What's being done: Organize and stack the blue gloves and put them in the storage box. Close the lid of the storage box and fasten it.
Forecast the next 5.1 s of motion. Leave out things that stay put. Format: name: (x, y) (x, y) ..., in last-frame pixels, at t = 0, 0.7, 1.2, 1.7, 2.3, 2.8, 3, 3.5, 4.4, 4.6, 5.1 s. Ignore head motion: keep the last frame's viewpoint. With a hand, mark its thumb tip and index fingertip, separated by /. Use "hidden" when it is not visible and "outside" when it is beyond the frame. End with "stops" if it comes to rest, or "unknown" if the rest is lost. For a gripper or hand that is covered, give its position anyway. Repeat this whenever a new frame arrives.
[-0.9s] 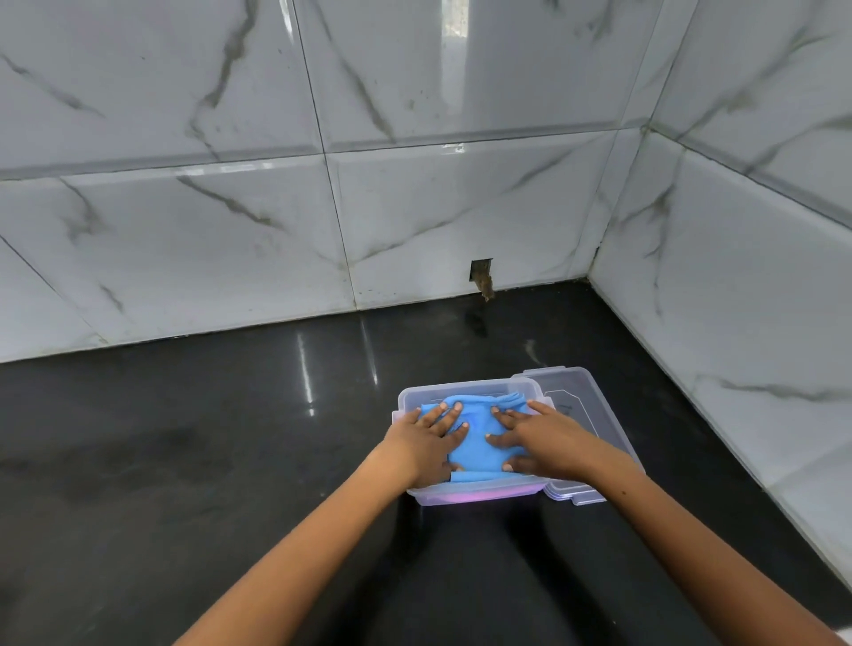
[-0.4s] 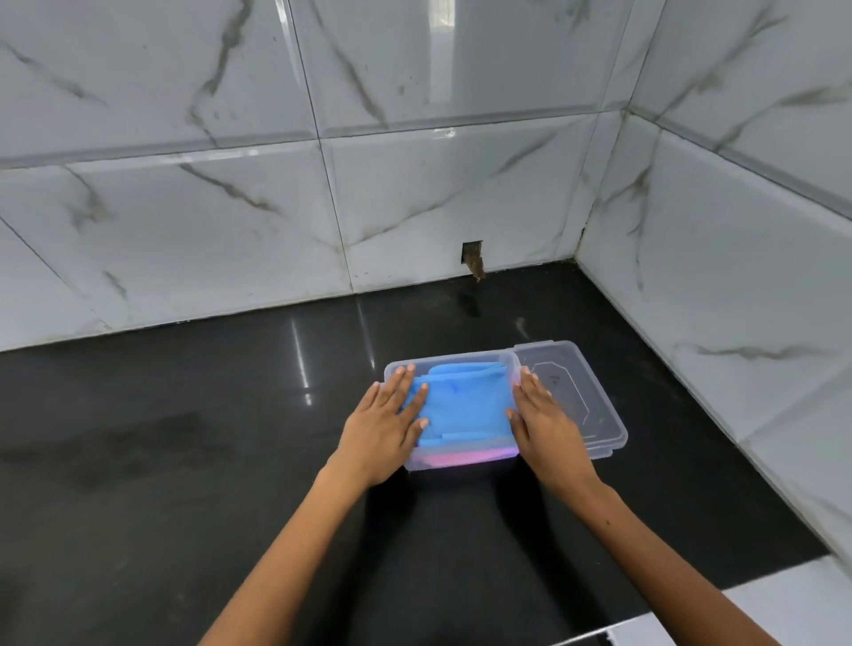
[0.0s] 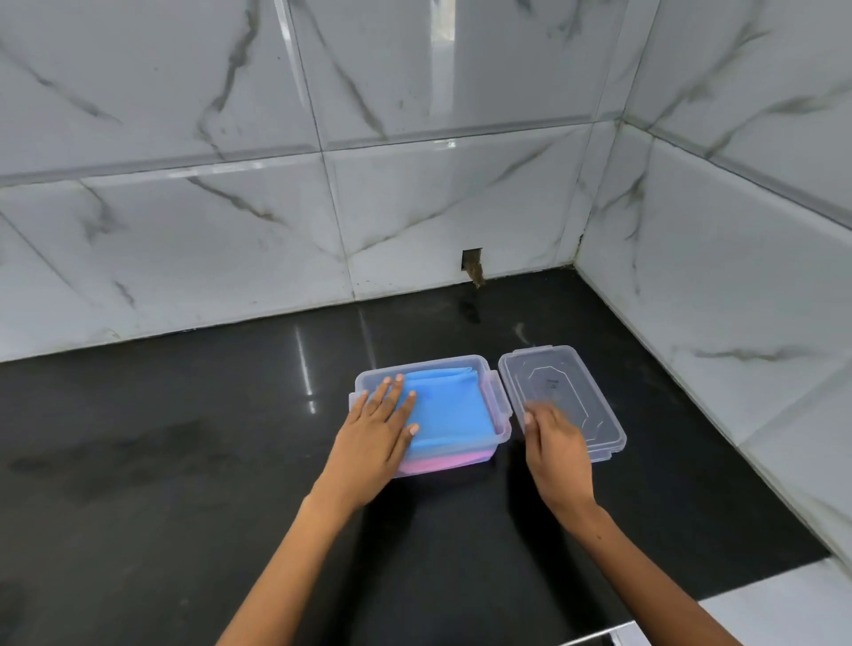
clear plastic box lid: (562, 402) (609, 469) (633, 464) (494, 397) (439, 403) (437, 403) (433, 404) (428, 402) (435, 403) (432, 402) (414, 413)
left hand: (414, 421)/(413, 380) (544, 500)/(643, 444) (582, 495)/(687, 443) (490, 450)/(517, 342) (455, 443)/(445, 361) (456, 445)/(439, 367) (394, 401)/(364, 383) (370, 411)/(360, 405) (373, 412)/(364, 410) (362, 410)/(356, 396) (450, 411)/(446, 373)
right hand: (527, 418)/(524, 404) (601, 548)/(600, 534) (628, 575)/(640, 563) (553, 470)/(549, 455) (480, 441)/(466, 415) (453, 419)/(443, 397) (457, 416)/(449, 400) (474, 408)/(484, 380) (419, 415)/(414, 386) (418, 413)/(411, 383) (472, 413)/(472, 384)

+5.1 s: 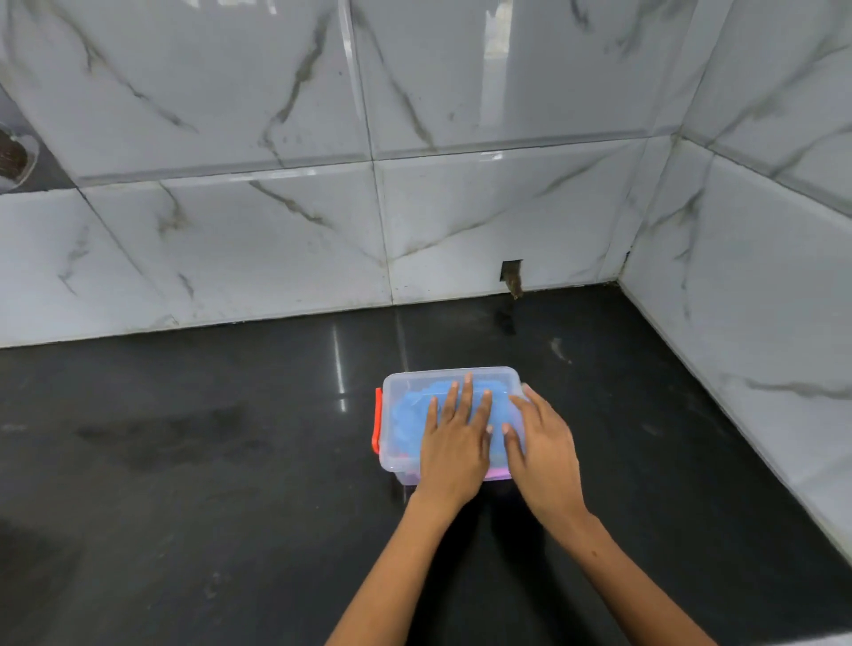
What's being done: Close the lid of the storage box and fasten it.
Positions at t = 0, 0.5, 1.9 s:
clear plastic storage box with red latches: (451, 428) (467, 425) (373, 415)
clear plastic box lid: (451, 418) (467, 416) (374, 401)
left hand: (487, 421)/(485, 382) (505, 419)/(503, 381) (351, 429)/(317, 396)
right hand: (509, 425)/(511, 396) (532, 428)/(545, 421) (438, 420)/(442, 390)

